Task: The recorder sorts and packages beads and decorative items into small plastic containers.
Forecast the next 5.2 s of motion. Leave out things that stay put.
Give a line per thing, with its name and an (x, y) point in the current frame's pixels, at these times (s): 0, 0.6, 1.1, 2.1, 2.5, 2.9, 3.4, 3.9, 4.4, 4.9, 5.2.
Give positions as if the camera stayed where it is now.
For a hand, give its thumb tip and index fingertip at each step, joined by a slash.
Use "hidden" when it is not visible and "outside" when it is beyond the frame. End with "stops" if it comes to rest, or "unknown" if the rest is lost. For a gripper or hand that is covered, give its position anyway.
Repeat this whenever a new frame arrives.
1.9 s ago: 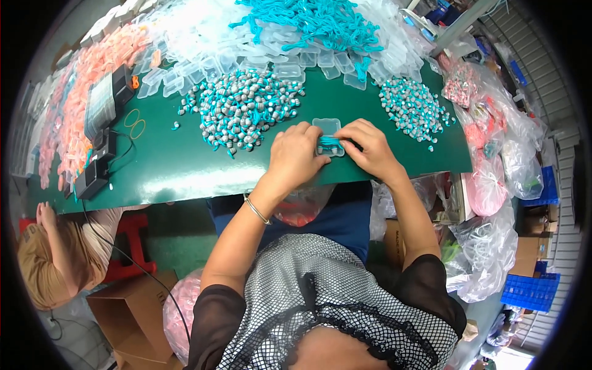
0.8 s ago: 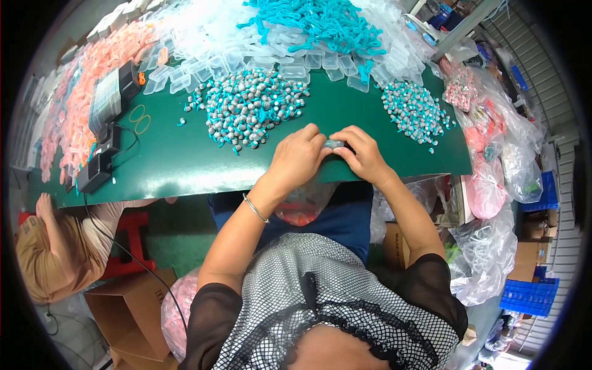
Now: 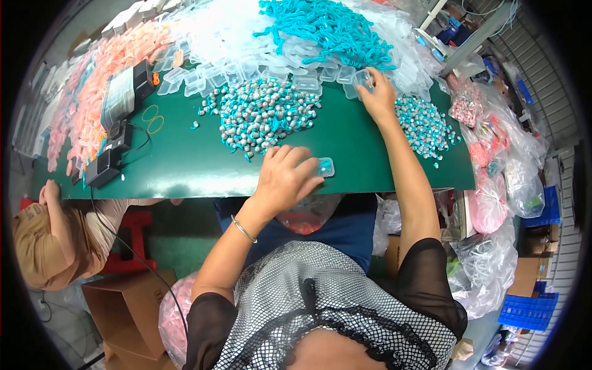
clear plastic case: (361, 83) (350, 156) (352, 156) (349, 142) (348, 143) (350, 143) (352, 145) (351, 143) (352, 145) (353, 153) (353, 150)
teal cord bundle: (375, 85) (375, 85) (375, 85) (375, 85) (375, 85) (375, 85) (373, 85) (355, 142) (352, 151) (353, 156) hidden
small teal and gray earplug: hidden hidden hidden (365, 142) (346, 156) (348, 155) (351, 154) hidden hidden hidden hidden
left hand: (317, 177)/(317, 162) (309, 123)/(307, 122) (335, 134)/(333, 128) (340, 150)/(342, 145) (340, 161)/(341, 149) (342, 161)/(342, 149) (342, 163)/(344, 147) (343, 161)/(343, 138) (342, 162)/(343, 141) (345, 160)/(346, 139) (347, 154)/(338, 149)
right hand: (355, 86)/(364, 69) (351, 177)/(352, 162) (392, 114)/(394, 109) (366, 150)/(370, 144) (354, 156)/(353, 152) (360, 156)/(356, 154) (373, 96)/(377, 91) (363, 149)/(364, 140) (365, 142)/(366, 134) (356, 159)/(357, 145) (355, 156)/(355, 144)

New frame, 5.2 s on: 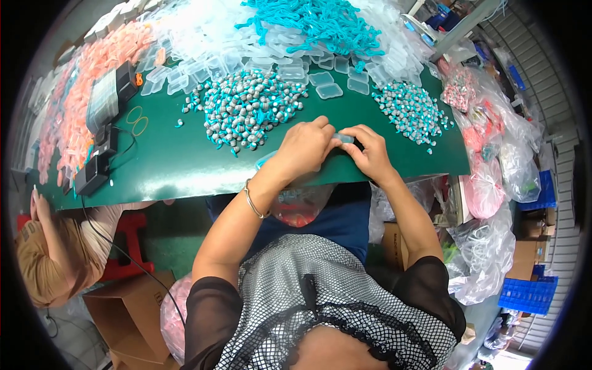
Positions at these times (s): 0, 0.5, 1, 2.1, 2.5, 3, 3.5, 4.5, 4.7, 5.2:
clear plastic case: (343, 139) (335, 148) (333, 155) stops
clear plastic case: (325, 85) (325, 86) (345, 131) (345, 130) (345, 130) (345, 130) (341, 125) stops
teal cord bundle: (360, 66) (360, 66) (360, 66) (360, 66) (360, 66) (360, 66) (360, 66) (359, 68) (356, 64) (340, 124)
small teal and gray earplug: hidden hidden hidden hidden (360, 131) (362, 137) (347, 133) (347, 133) (347, 133) hidden
left hand: (337, 144)/(327, 139) (331, 158)/(324, 144) (302, 103)/(304, 100) (315, 126)/(319, 120) (314, 128)/(317, 122) (336, 139)/(337, 130) (336, 136)/(333, 127) (337, 141)/(338, 117) stops
right hand: (346, 145)/(345, 132) (333, 99)/(330, 86) (347, 115)/(344, 111) (363, 125)/(365, 121) (366, 135)/(366, 129) (363, 141)/(364, 132) (350, 135)/(349, 127) (365, 72)/(359, 66) (363, 69)/(357, 62) (350, 126)/(346, 117)

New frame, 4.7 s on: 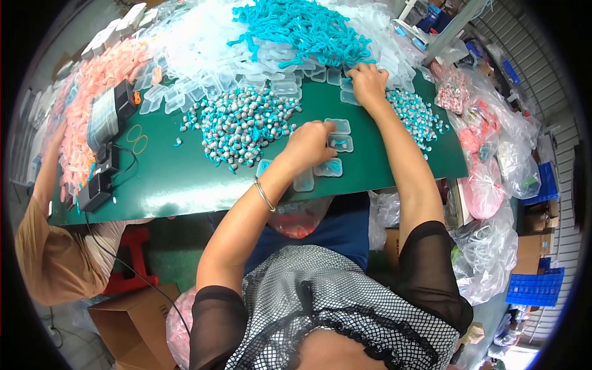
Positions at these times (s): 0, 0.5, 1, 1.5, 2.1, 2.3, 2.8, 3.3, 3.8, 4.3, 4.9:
clear plastic case: (303, 180) (303, 180) (303, 180) (303, 180) (303, 180) (303, 180) (303, 180) (303, 180) (304, 183) (294, 216) hidden
clear plastic case: (328, 167) (328, 167) (328, 167) (328, 167) (328, 167) (328, 167) (328, 167) (328, 167) (327, 174) (313, 217) hidden
clear plastic case: (339, 136) (335, 135) (338, 135) (339, 137) (340, 135) (341, 136) (339, 140) (340, 138) (320, 165) (313, 214) hidden
teal cord bundle: (348, 74) (334, 136) (338, 141) (338, 142) (338, 141) (339, 142) hidden hidden hidden hidden hidden
left hand: (331, 153)/(332, 129) (332, 152)/(332, 130) (332, 153)/(331, 130) (332, 151)/(331, 111) (329, 149)/(326, 132) (331, 150)/(328, 136) (331, 147)/(331, 129) (335, 139)/(328, 133) (317, 196)/(308, 160) (304, 225)/(300, 212) (318, 219)/(317, 217)
right hand: (355, 78)/(349, 72) (343, 137)/(340, 128) (351, 136)/(346, 129) (349, 130)/(350, 122) (351, 129)/(353, 121) (351, 130)/(353, 122) (348, 148)/(350, 137) (344, 145)/(345, 134) (324, 185)/(327, 163) (311, 226)/(311, 211) (312, 217)/(314, 209)

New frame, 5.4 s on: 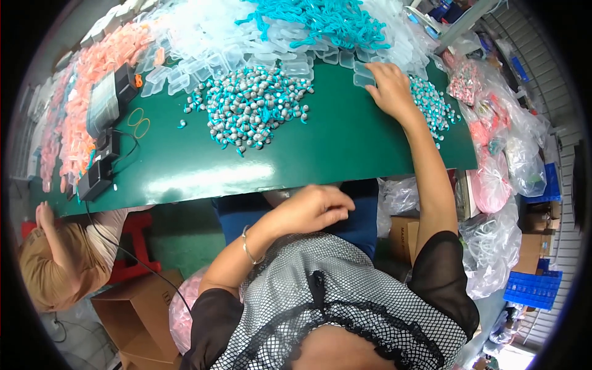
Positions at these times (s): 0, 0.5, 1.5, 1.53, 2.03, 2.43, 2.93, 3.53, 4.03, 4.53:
clear plastic case: (364, 75) (354, 83) (337, 132) (338, 132) (333, 128) (336, 128) (333, 129) (331, 131) (333, 136) (335, 142)
teal cord bundle: hidden hidden hidden hidden hidden (355, 51) (350, 88) (334, 137) (335, 138) hidden
small teal and gray earplug: hidden hidden (349, 131) (346, 137) (337, 140) (340, 140) (340, 140) hidden hidden hidden
left hand: (341, 212)/(348, 201) (305, 125)/(302, 122) (325, 138)/(325, 131) (326, 139)/(325, 131) (330, 150)/(326, 135) (332, 150)/(327, 126) (330, 154)/(325, 130) (329, 155)/(322, 133) (331, 154)/(322, 118) (327, 150)/(323, 139)
right hand: (366, 88)/(366, 69) (349, 99)/(355, 66) (354, 130)/(353, 124) (348, 141)/(348, 136) (339, 142)/(342, 137) (349, 52)/(356, 48) (358, 95)/(355, 87) (345, 129)/(337, 118) (344, 128)/(344, 117) (339, 151)/(338, 137)

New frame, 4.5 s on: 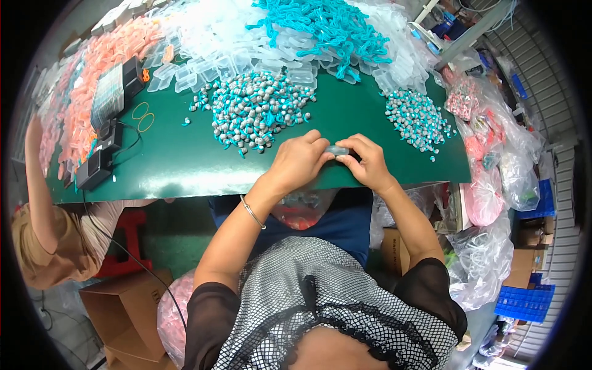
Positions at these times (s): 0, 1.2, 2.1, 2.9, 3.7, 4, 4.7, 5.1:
clear plastic case: (337, 150) (316, 160) stops
teal cord bundle: hidden (345, 109) (341, 104) (334, 101) (334, 101) (334, 101) (336, 117) (336, 123)
teal cord bundle: hidden (340, 125) (364, 100) (358, 104) stops
teal cord bundle: hidden (330, 112) (352, 91) (346, 94) stops
left hand: (329, 157)/(325, 147) (308, 121)/(310, 118) (332, 117)/(332, 110) (327, 123)/(320, 121) (326, 135)/(327, 116) (327, 136)/(328, 118) (327, 135)/(329, 101) (327, 136)/(329, 117)
right hand: (339, 159)/(340, 146) (361, 120)/(359, 115) (361, 102)/(360, 94) (387, 112)/(387, 106) (345, 132)/(348, 127) (342, 130)/(340, 128) (342, 125)/(340, 112) (344, 127)/(341, 119)

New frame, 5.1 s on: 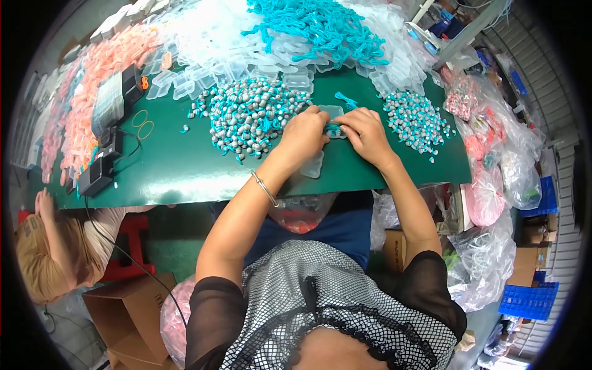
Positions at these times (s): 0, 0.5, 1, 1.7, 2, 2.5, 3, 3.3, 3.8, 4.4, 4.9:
clear plastic case: (333, 122) (337, 126) (340, 130) (320, 138) (297, 149) (289, 158) (281, 167) stops
clear plastic case: hidden hidden hidden (383, 80) (379, 79) (354, 136) (347, 152) stops
left hand: (325, 140)/(326, 121) (326, 138)/(328, 114) (332, 136)/(326, 128) (312, 146)/(308, 135) (299, 165)/(293, 148) (321, 181)/(318, 156) (260, 154)/(256, 149) (260, 147)/(262, 139) (326, 145)/(328, 137) (333, 160)/(336, 156) (336, 167)/(338, 143)
right hand: (342, 130)/(338, 122) (345, 118)/(345, 110) (342, 136)/(341, 124) (351, 101)/(352, 90) (380, 89)/(380, 82) (362, 123)/(355, 111) (365, 134)/(361, 127) (400, 123)/(399, 118) (385, 105)/(388, 103) (354, 164)/(349, 157) (361, 122)/(358, 115)

